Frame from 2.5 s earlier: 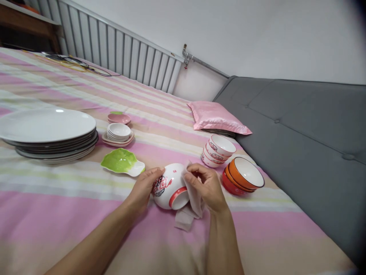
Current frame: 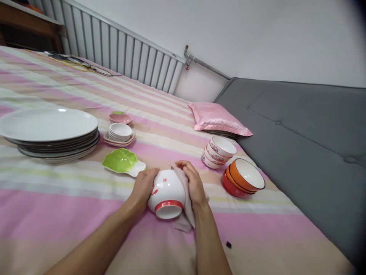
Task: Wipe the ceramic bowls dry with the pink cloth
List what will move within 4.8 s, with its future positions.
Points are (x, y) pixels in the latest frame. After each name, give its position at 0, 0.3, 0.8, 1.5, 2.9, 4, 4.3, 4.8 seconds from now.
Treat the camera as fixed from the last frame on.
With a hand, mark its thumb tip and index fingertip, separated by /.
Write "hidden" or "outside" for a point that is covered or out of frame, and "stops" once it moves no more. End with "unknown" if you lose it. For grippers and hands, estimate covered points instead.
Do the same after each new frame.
white ceramic bowl with red foot ring: (168, 193) (167, 194) (166, 196) (165, 199) (162, 195) (160, 185) (165, 185) (174, 190)
pale pink cloth: (187, 201) (188, 202) (190, 205) (188, 204) (179, 203) (179, 202) (181, 203) (187, 204)
left hand: (160, 169)/(154, 181) (160, 169)/(155, 181) (162, 169)/(156, 181) (164, 169)/(154, 182) (163, 168)/(161, 178) (154, 167)/(155, 171) (160, 169)/(161, 171) (176, 176)/(175, 166)
right hand: (184, 168)/(180, 164) (185, 174)/(182, 170) (183, 179)/(181, 183) (188, 203)/(178, 185) (167, 181)/(175, 173) (169, 170)/(171, 160) (175, 168)/(176, 162) (180, 168)/(180, 160)

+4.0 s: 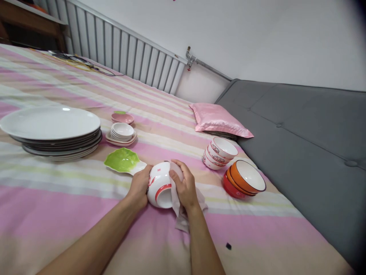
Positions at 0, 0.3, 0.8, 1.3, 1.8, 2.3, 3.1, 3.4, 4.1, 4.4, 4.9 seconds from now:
white ceramic bowl with red foot ring: (162, 185) (167, 185) (175, 190) (181, 191) (181, 191) (177, 186) (174, 184) (174, 183) (171, 179) (168, 173) (167, 165)
pale pink cloth: (180, 202) (183, 203) (188, 204) (195, 202) (196, 202) (188, 215) (186, 209) (186, 208) (184, 205) (181, 198) (179, 196)
left hand: (156, 167)/(156, 171) (161, 168)/(162, 171) (177, 176)/(176, 167) (193, 211)/(188, 167) (190, 206)/(185, 171) (188, 199)/(179, 164) (184, 188)/(171, 163) (182, 184)/(168, 163) (171, 169)/(165, 163) (164, 165)/(165, 161) (158, 163)/(165, 157)
right hand: (171, 170)/(172, 161) (177, 168)/(178, 162) (182, 169)/(181, 161) (204, 163)/(183, 173) (213, 161)/(200, 161) (180, 168)/(178, 165) (183, 166)/(179, 165) (184, 165)/(179, 165) (188, 163)/(182, 160) (182, 164)/(185, 156) (170, 169)/(189, 152)

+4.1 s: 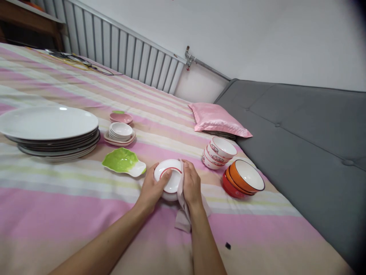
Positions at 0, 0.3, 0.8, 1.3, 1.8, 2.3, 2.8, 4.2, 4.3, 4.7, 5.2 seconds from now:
white ceramic bowl with red foot ring: (170, 179) (168, 173) (166, 165) (171, 160) (172, 160) (183, 175) (177, 183) (170, 170) (168, 170) (176, 171) (176, 180)
pale pink cloth: (184, 205) (180, 199) (178, 196) (180, 198) (179, 197) (195, 203) (189, 206) (182, 206) (181, 205) (185, 203) (187, 203)
left hand: (170, 170)/(164, 163) (163, 165)/(164, 161) (157, 163)/(164, 157) (169, 167)/(178, 165) (169, 167)/(179, 166) (184, 190)/(175, 201) (179, 191)/(180, 164) (170, 169)/(163, 157) (168, 168)/(162, 157) (174, 174)/(171, 165) (179, 188)/(179, 164)
right hand: (187, 163)/(181, 160) (181, 164)/(184, 156) (169, 169)/(188, 152) (172, 168)/(192, 150) (172, 170)/(185, 159) (191, 179)/(195, 164) (178, 179)/(187, 159) (181, 168)/(184, 155) (180, 168)/(184, 155) (189, 165)/(190, 155) (181, 173)/(182, 162)

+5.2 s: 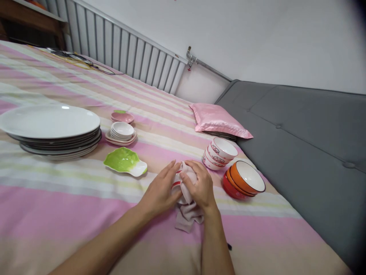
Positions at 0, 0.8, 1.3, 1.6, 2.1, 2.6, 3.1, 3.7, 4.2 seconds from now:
white ceramic bowl with red foot ring: (178, 180) (178, 176) (179, 178) (178, 176) (175, 172) (186, 183) (181, 182) (178, 179) (177, 178)
pale pink cloth: (188, 203) (190, 205) (186, 213) (185, 211) (185, 209) (190, 214) (187, 216) (186, 213) (186, 212)
left hand: (181, 188)/(180, 164) (177, 179)/(173, 160) (178, 182)/(175, 162) (177, 178)/(171, 161) (172, 171)/(166, 159) (183, 188)/(175, 182) (181, 186)/(179, 164) (178, 177)/(175, 161) (176, 175)/(173, 161)
right hand: (182, 173)/(183, 162) (190, 170)/(196, 154) (189, 166)/(184, 158) (192, 165)/(187, 157) (192, 165)/(188, 157) (200, 164)/(191, 162) (185, 170)/(180, 162) (186, 168)/(180, 160) (191, 166)/(183, 159)

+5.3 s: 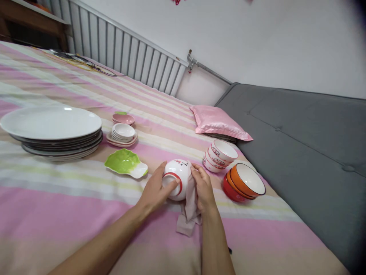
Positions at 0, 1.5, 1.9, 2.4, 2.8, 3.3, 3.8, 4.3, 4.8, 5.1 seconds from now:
white ceramic bowl with red foot ring: (177, 179) (185, 190) (180, 184) (174, 178) (173, 177) (178, 175) (180, 180) (177, 171) (181, 173) (184, 175)
pale pink cloth: (190, 209) (193, 214) (191, 211) (188, 205) (188, 207) (188, 209) (192, 202) (184, 201) (188, 202) (192, 200)
left hand: (176, 178)/(167, 162) (192, 219)/(184, 170) (188, 197)/(173, 164) (179, 179)/(168, 163) (175, 169)/(170, 164) (176, 174)/(166, 160) (183, 195)/(179, 164) (176, 175)/(166, 159) (179, 178)/(169, 161) (180, 186)/(175, 164)
right hand: (191, 167)/(190, 164) (195, 169)/(194, 182) (194, 167)/(191, 179) (190, 168)/(181, 168) (180, 186)/(177, 174) (182, 189)/(178, 182) (193, 172)/(189, 172) (177, 184)/(173, 179) (184, 185)/(178, 178) (197, 168)/(191, 170)

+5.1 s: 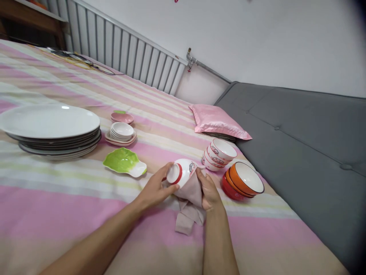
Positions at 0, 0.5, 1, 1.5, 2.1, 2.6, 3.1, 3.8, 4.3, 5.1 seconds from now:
white ceramic bowl with red foot ring: (182, 173) (181, 171) (181, 172) (185, 174) (184, 174) (185, 172) (185, 174) (186, 174) (186, 186) (173, 180)
pale pink cloth: (190, 199) (188, 198) (186, 204) (189, 201) (190, 200) (190, 202) (190, 209) (191, 202) (189, 207) (184, 217)
left hand: (179, 185)/(173, 163) (177, 179)/(172, 163) (176, 177)/(171, 163) (178, 185)/(175, 164) (177, 187)/(177, 167) (177, 186)/(176, 166) (176, 183)/(172, 164) (178, 188)/(179, 168) (185, 194)/(182, 173) (181, 181)/(173, 165)
right hand: (195, 167)/(189, 168) (188, 175)/(182, 171) (179, 191)/(176, 173) (187, 181)/(186, 167) (189, 171)/(189, 168) (185, 178)/(190, 166) (184, 194)/(191, 168) (194, 171)/(193, 168) unknown

